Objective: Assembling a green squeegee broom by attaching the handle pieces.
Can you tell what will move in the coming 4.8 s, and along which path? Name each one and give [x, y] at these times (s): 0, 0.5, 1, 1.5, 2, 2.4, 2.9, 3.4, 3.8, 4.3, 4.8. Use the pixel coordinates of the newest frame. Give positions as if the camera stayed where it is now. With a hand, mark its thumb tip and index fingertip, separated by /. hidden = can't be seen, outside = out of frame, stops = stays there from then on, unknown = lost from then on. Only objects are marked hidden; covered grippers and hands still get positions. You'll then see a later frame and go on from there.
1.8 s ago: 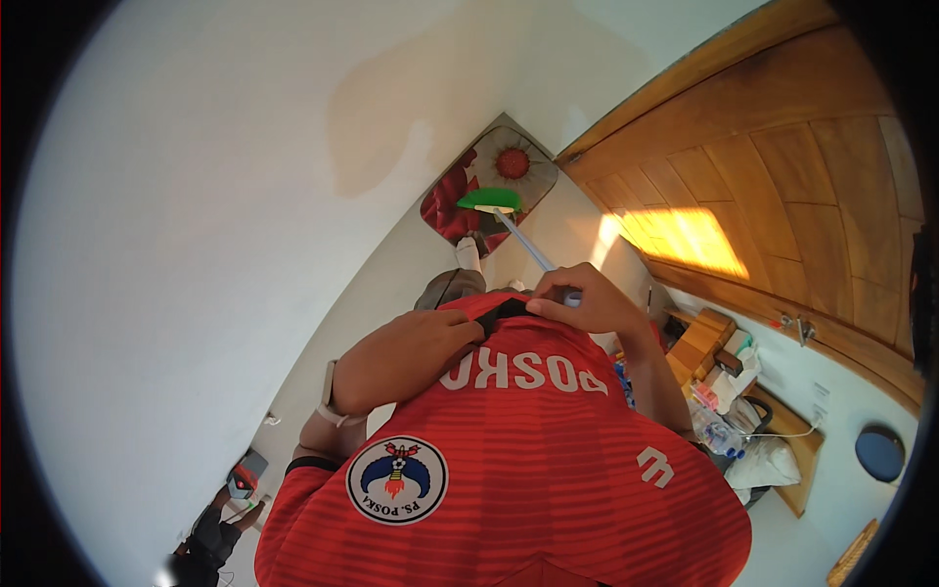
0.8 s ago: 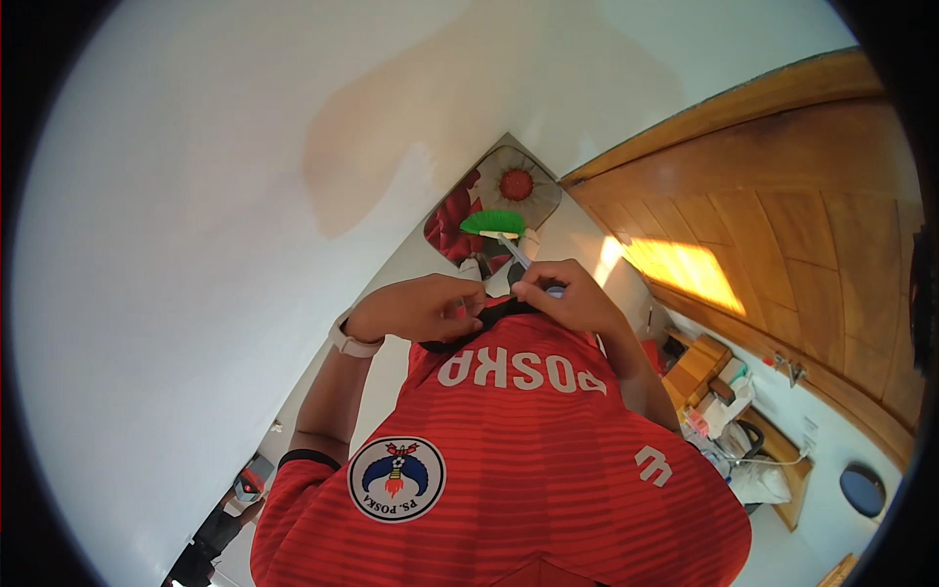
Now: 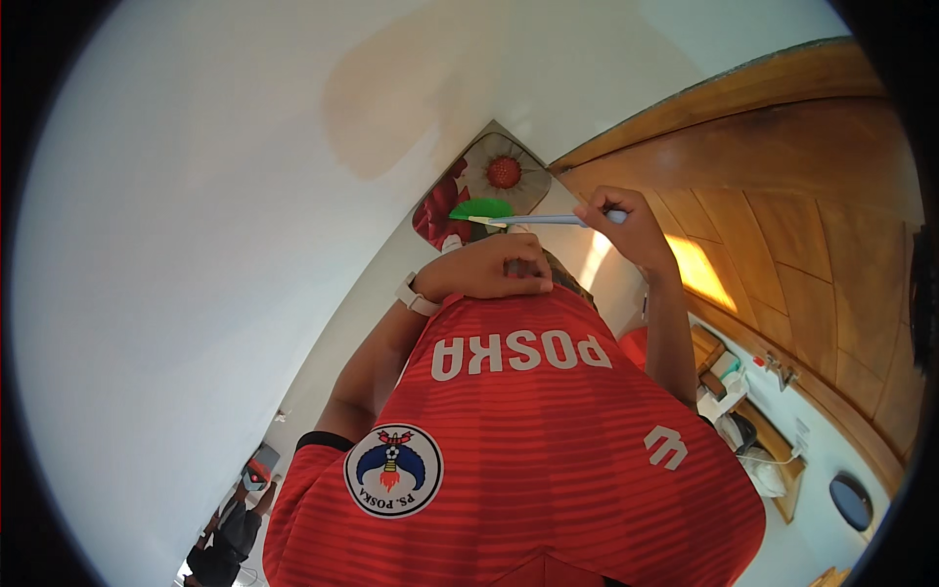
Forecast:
green broom with pale blue handle: [516, 220] [472, 235] [468, 265] [507, 304] [483, 324] [445, 333] [397, 336] [467, 305] [472, 295] [426, 251] [421, 263]
left hand: [549, 291]/[547, 285] [488, 335]/[486, 325] [488, 383]/[484, 358] [534, 404]/[525, 395] [520, 435]/[516, 425] [464, 403]/[458, 393] [438, 345]/[427, 311] [493, 308]/[484, 307] [500, 311]/[497, 301] [464, 264]/[455, 272] unknown
right hand: [576, 210]/[594, 225] [517, 218]/[538, 232] [494, 261]/[516, 274] [542, 314]/[561, 325] [509, 334]/[526, 345] [454, 340]/[458, 351] [393, 398]/[406, 399] [435, 378]/[447, 377] [466, 377]/[474, 376] [416, 348]/[427, 351] [381, 321]/[404, 327]

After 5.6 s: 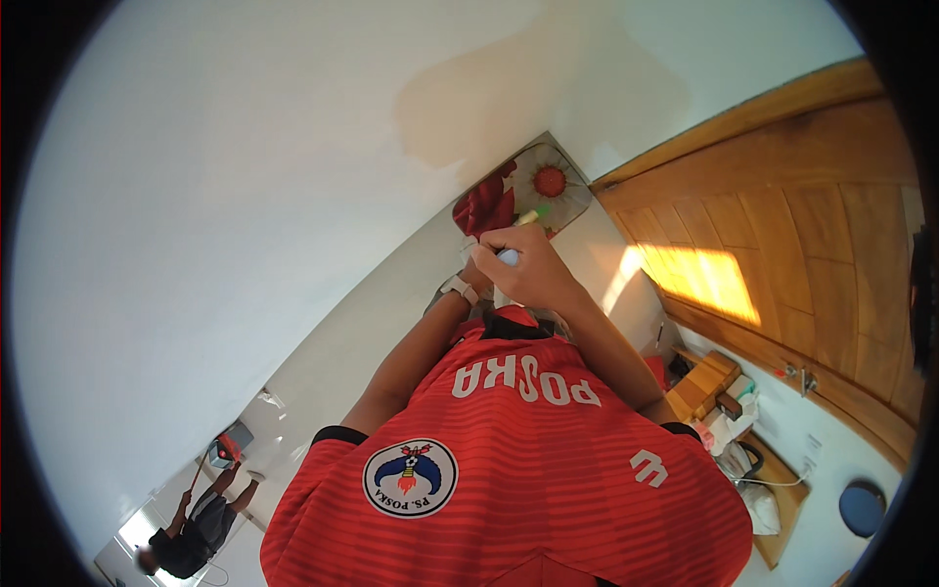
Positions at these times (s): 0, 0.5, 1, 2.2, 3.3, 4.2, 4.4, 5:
green broom with pale blue handle: [519, 229] [557, 278] [526, 268] [451, 253] [467, 229] [400, 307] [456, 250] [453, 247]
left hand: [526, 246]/[517, 248] [569, 296]/[558, 293] [546, 283]/[539, 278] [482, 268]/[476, 266] [502, 267]/[496, 259] [456, 301]/[449, 296] [509, 263]/[497, 268] [522, 239]/[511, 251]
right hand: [474, 256]/[490, 270] [555, 331]/[560, 345] [544, 348]/[551, 355] [453, 332]/[466, 337] [461, 321]/[476, 326] [488, 271]/[491, 297] [488, 282]/[504, 302] [540, 222]/[543, 245]

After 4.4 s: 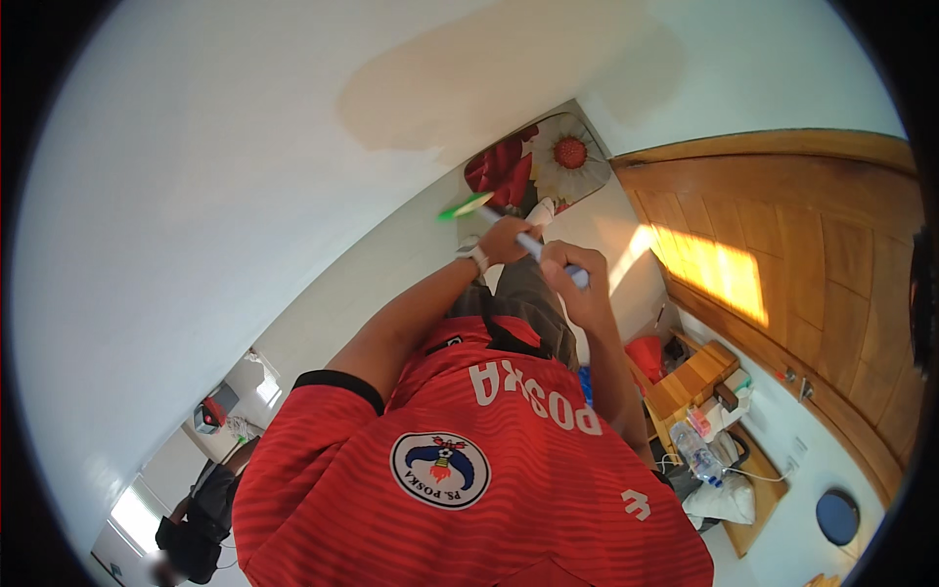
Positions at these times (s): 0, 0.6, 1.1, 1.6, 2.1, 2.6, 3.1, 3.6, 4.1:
green broom with pale blue handle: [494, 219] [486, 213] [554, 209] [472, 228] [517, 198] [502, 225] [472, 241] [504, 222] [553, 182]
left hand: [541, 236]/[527, 239] [553, 211]/[538, 222] [616, 222]/[596, 236] [529, 223]/[525, 230] [602, 186]/[587, 200] [570, 219]/[556, 232] [552, 216]/[547, 226] [579, 215]/[563, 230] [628, 186]/[609, 207]
right hand: [547, 264]/[559, 286] [601, 204]/[600, 228] [623, 242]/[624, 278] [554, 209]/[553, 233] [642, 169]/[632, 200] [598, 207]/[596, 245] [617, 172]/[618, 205] [602, 217]/[603, 264] [619, 243]/[621, 291]

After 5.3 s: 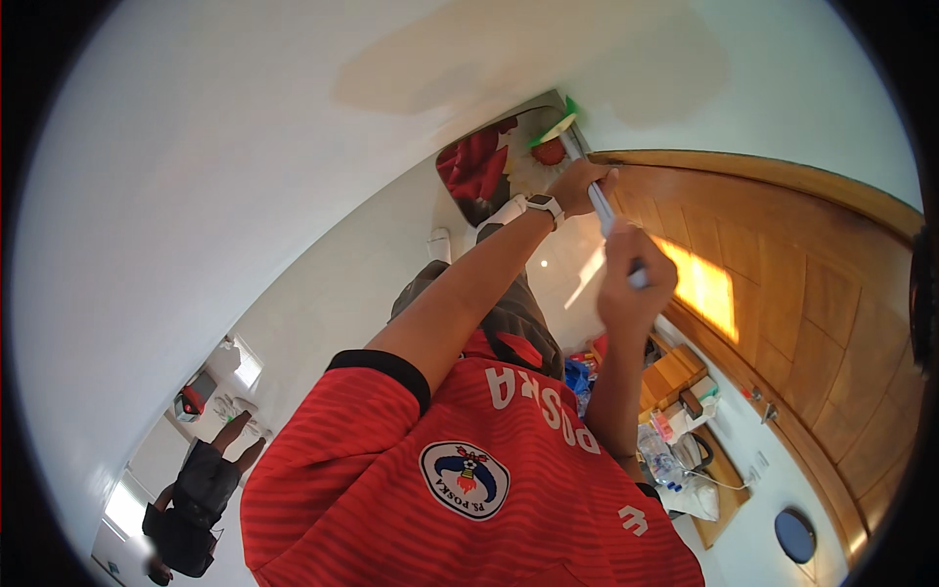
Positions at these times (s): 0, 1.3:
green broom with pale blue handle: [575, 151] [504, 238]
left hand: [617, 175]/[600, 190] [540, 227]/[533, 235]
right hand: [614, 228]/[618, 264] [557, 228]/[559, 261]

